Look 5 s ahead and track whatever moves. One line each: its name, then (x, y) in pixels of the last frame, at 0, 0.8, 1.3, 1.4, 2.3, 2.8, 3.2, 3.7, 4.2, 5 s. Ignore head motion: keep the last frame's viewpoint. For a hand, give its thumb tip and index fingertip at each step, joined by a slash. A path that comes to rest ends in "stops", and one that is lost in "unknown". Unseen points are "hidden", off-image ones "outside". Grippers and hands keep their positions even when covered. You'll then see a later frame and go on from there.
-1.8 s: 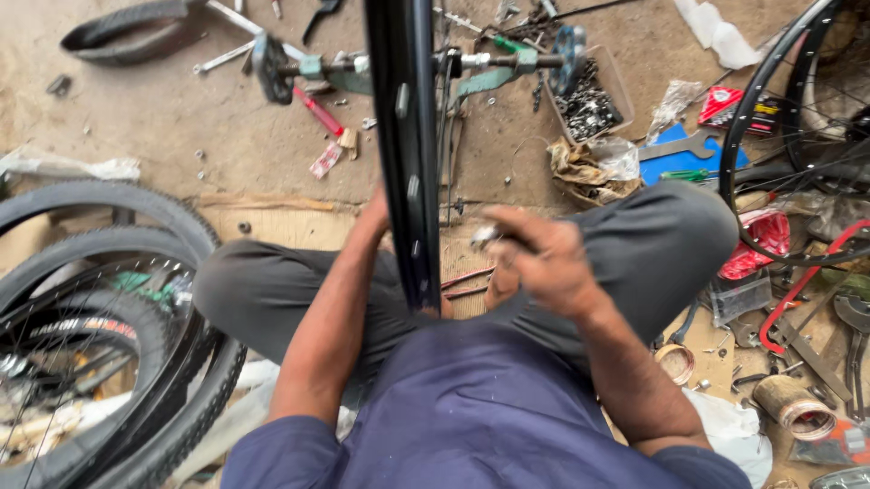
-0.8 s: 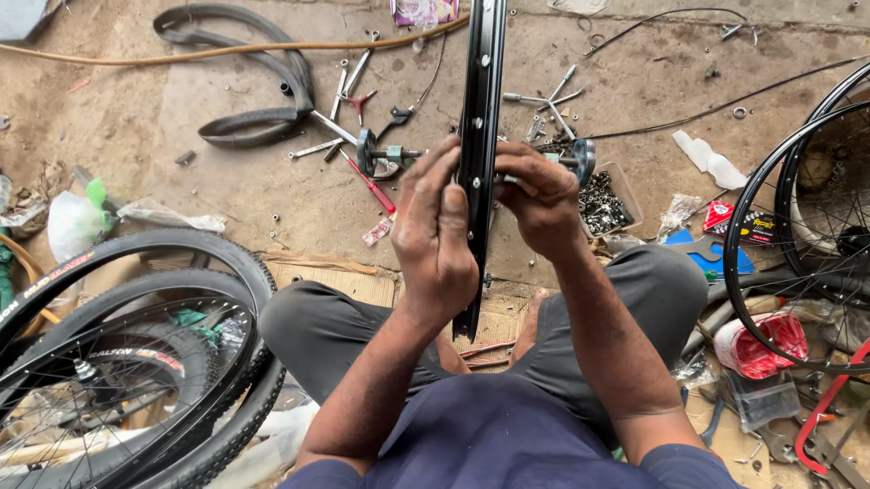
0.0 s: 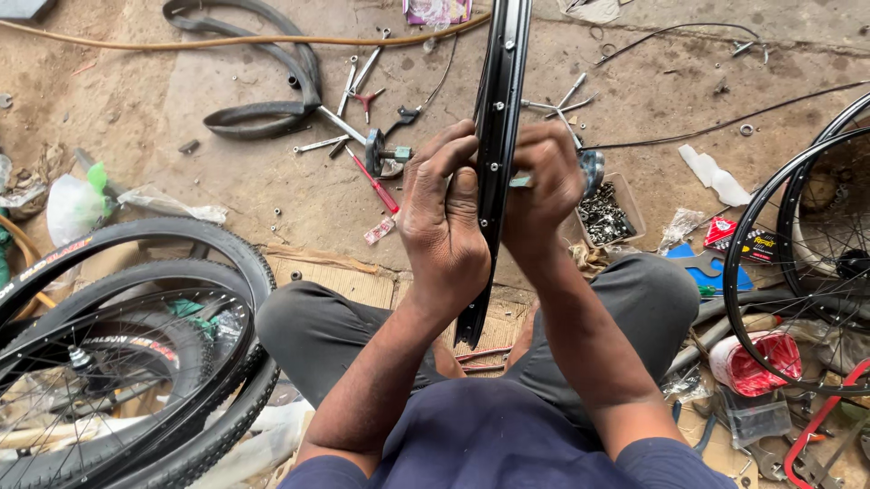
left hand: (468, 169)/(472, 139) (474, 182)/(474, 147) (504, 125)/(499, 91) (507, 93)/(506, 66) (513, 64)/outside (509, 60)/outside (513, 44)/outside (513, 32)/outside (503, 71)/(487, 9) (480, 278)/(473, 274)
right hand: (478, 155)/(503, 151) (472, 164)/(477, 140) (529, 163)/(542, 148) (512, 189)/(522, 172) (485, 190)/(509, 171) (508, 189)/(513, 177) (502, 176)/(514, 161) (514, 165)/(511, 151) (527, 189)/(500, 172) (501, 287)/(492, 262)

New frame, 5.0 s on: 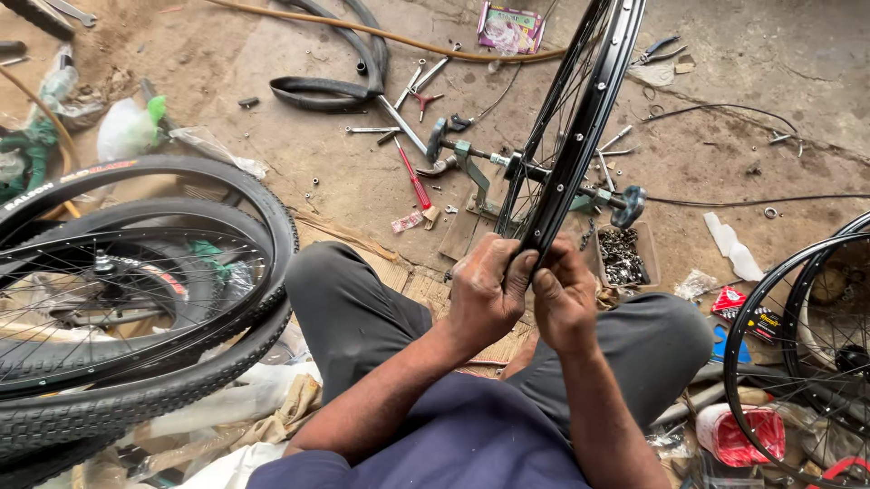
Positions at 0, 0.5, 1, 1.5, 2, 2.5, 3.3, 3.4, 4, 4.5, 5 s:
black spoked bicycle wheel: (557, 156) (534, 182) (524, 178) (513, 175) stops
round silver spoke wrench: hidden (554, 297) (581, 260) (567, 242) (577, 252) (564, 250) (547, 251) (546, 252) hidden hidden hidden
left hand: (530, 254)/(523, 251) (508, 230)/(496, 218) (545, 137)/(539, 116) (444, 238)/(441, 244) (467, 232)/(460, 220) (468, 232)/(462, 226) (459, 226)/(464, 220) (456, 222)/(464, 219) (462, 222)/(463, 220) stops
right hand: (542, 272)/(537, 250) (582, 266)/(577, 268) (596, 258)/(594, 250) (583, 241)/(580, 231) (575, 254)/(579, 234) (574, 252)/(573, 240) (556, 254)/(559, 244) (554, 255)/(557, 245) (513, 284)/(505, 274) (472, 310)/(481, 293) (463, 301)/(473, 291)

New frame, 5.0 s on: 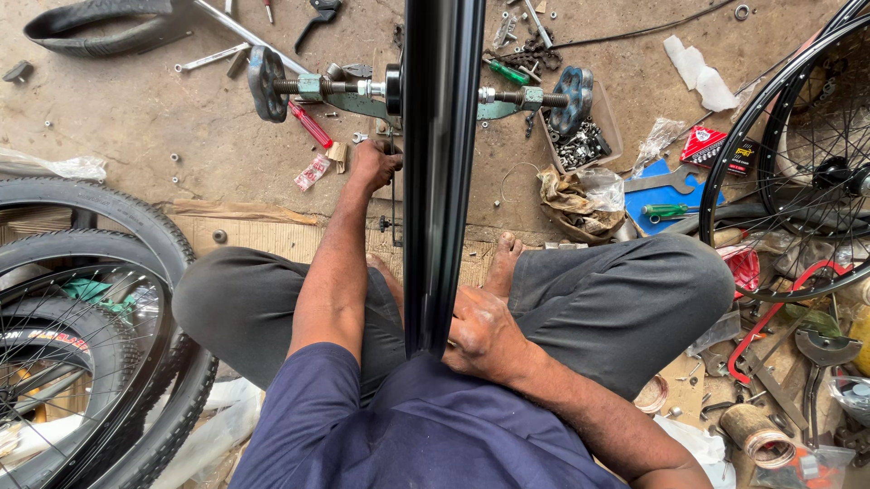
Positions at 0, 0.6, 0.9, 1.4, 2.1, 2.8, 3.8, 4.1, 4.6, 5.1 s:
black spoked bicycle wheel: (439, 101) (438, 101) (435, 101) (438, 102) (429, 102) (422, 103) (415, 104) (434, 100) (493, 135) (497, 108)
round silver spoke wrench: hidden hidden hidden hidden hidden (461, 327) (522, 248) (536, 230) hidden hidden
left hand: (398, 157)/(397, 149) (399, 155)/(395, 147) (400, 157)/(394, 148) (392, 151)/(395, 147) (396, 156)/(394, 149) (391, 150)/(393, 161) (405, 172)/(395, 170) (425, 265)/(422, 255) (480, 331)/(479, 290) (494, 242)/(488, 166)
right hand: (429, 334)/(438, 327) (425, 337)/(433, 322) (424, 341)/(434, 320) (425, 340)/(436, 320) (429, 332)/(434, 320) (425, 370)/(439, 339) (472, 317)/(462, 299) (540, 242)/(540, 223) (499, 261)/(514, 249) (526, 151)/(499, 106)

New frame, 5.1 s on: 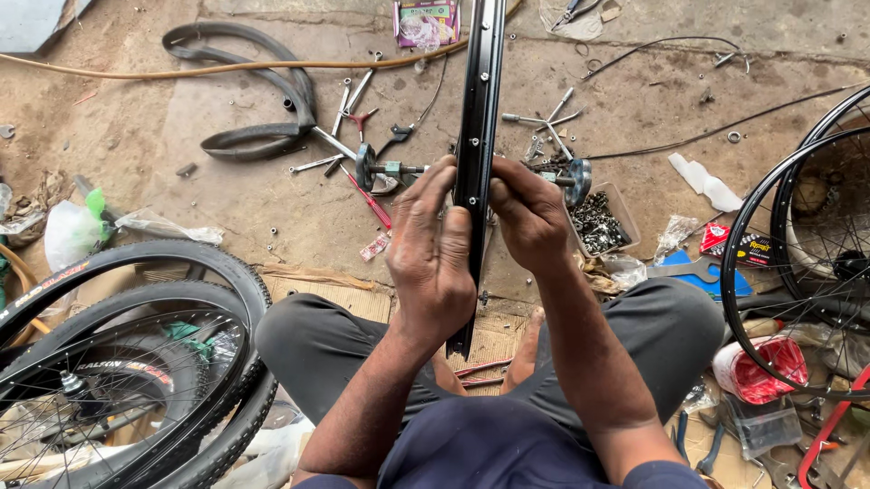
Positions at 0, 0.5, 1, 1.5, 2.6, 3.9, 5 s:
black spoked bicycle wheel: (474, 166) (477, 163) (484, 165) (482, 169) (487, 168) (492, 161) (485, 164)
left hand: (454, 216)/(447, 170) (437, 181)/(447, 149) (470, 212)/(455, 165) (474, 229)/(464, 194) (479, 202)/(472, 172) (484, 229)/(474, 200) (462, 195)/(457, 165)
right hand: (492, 189)/(474, 163) (456, 165)/(486, 161) (485, 147)/(494, 145) (504, 147)/(483, 117) (503, 141)/(505, 132) (474, 147)/(505, 150) (514, 172)/(490, 148)

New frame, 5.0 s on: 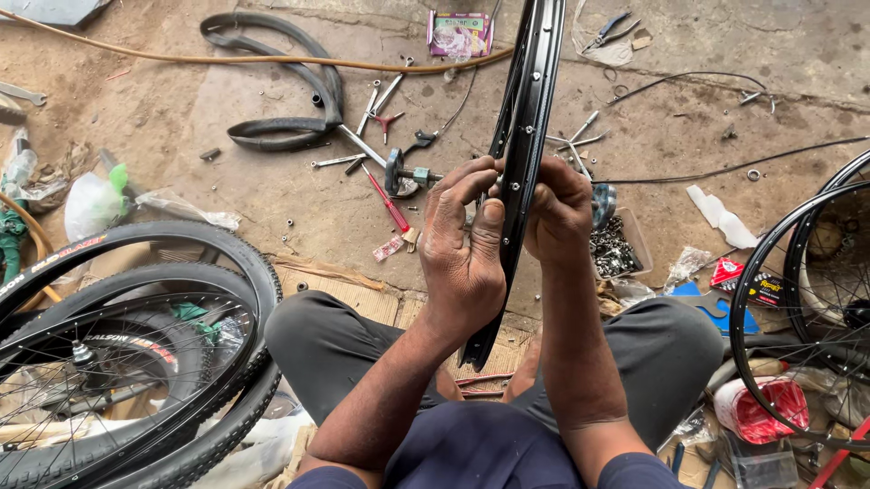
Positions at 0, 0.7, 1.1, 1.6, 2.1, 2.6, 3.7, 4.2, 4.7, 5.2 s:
left hand: (497, 203)/(495, 174) (505, 188)/(497, 162) (510, 224)/(494, 197) (511, 196)/(496, 152) (512, 196)/(496, 173) (492, 215)/(484, 186) (507, 185)/(497, 147) (510, 187)/(500, 148) (510, 197)/(501, 156) (512, 194)/(502, 158)
right hand: (544, 189)/(523, 164) (536, 172)/(510, 145) (517, 174)/(495, 177) (522, 190)/(524, 175) (515, 209)/(516, 210) (573, 168)/(566, 164) (528, 206)/(518, 189) (538, 198)/(520, 181) (493, 200)/(495, 194) (498, 216)/(506, 169)

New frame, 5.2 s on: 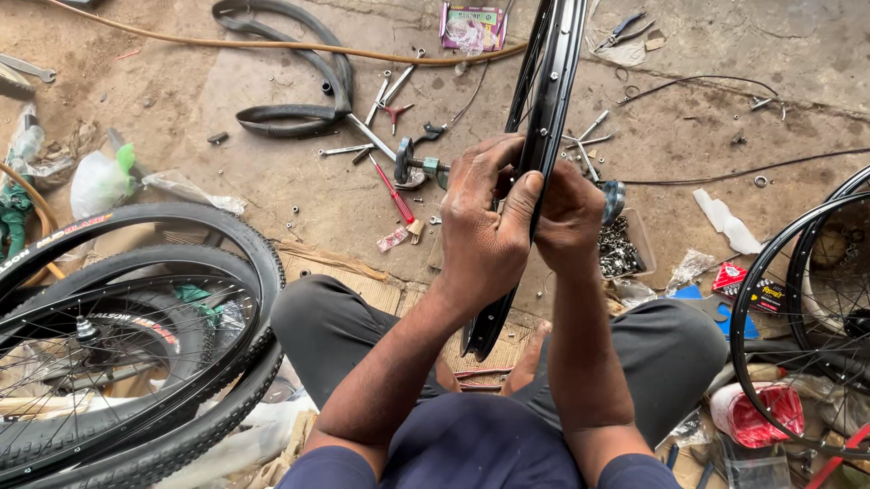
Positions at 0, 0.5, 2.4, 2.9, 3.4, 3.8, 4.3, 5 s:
black spoked bicycle wheel: (527, 171) (529, 175) hidden (502, 183) stops
round silver spoke wrench: hidden hidden (577, 239) (574, 236) (559, 242) (556, 242) (557, 243) (522, 253)
right hand: (514, 204)/(524, 158) (530, 206)/(517, 193) (594, 236)/(588, 229) (590, 237)/(592, 230) (566, 238)/(569, 231) (560, 238)/(563, 232) (561, 239)/(563, 234) (519, 251)/(521, 249)

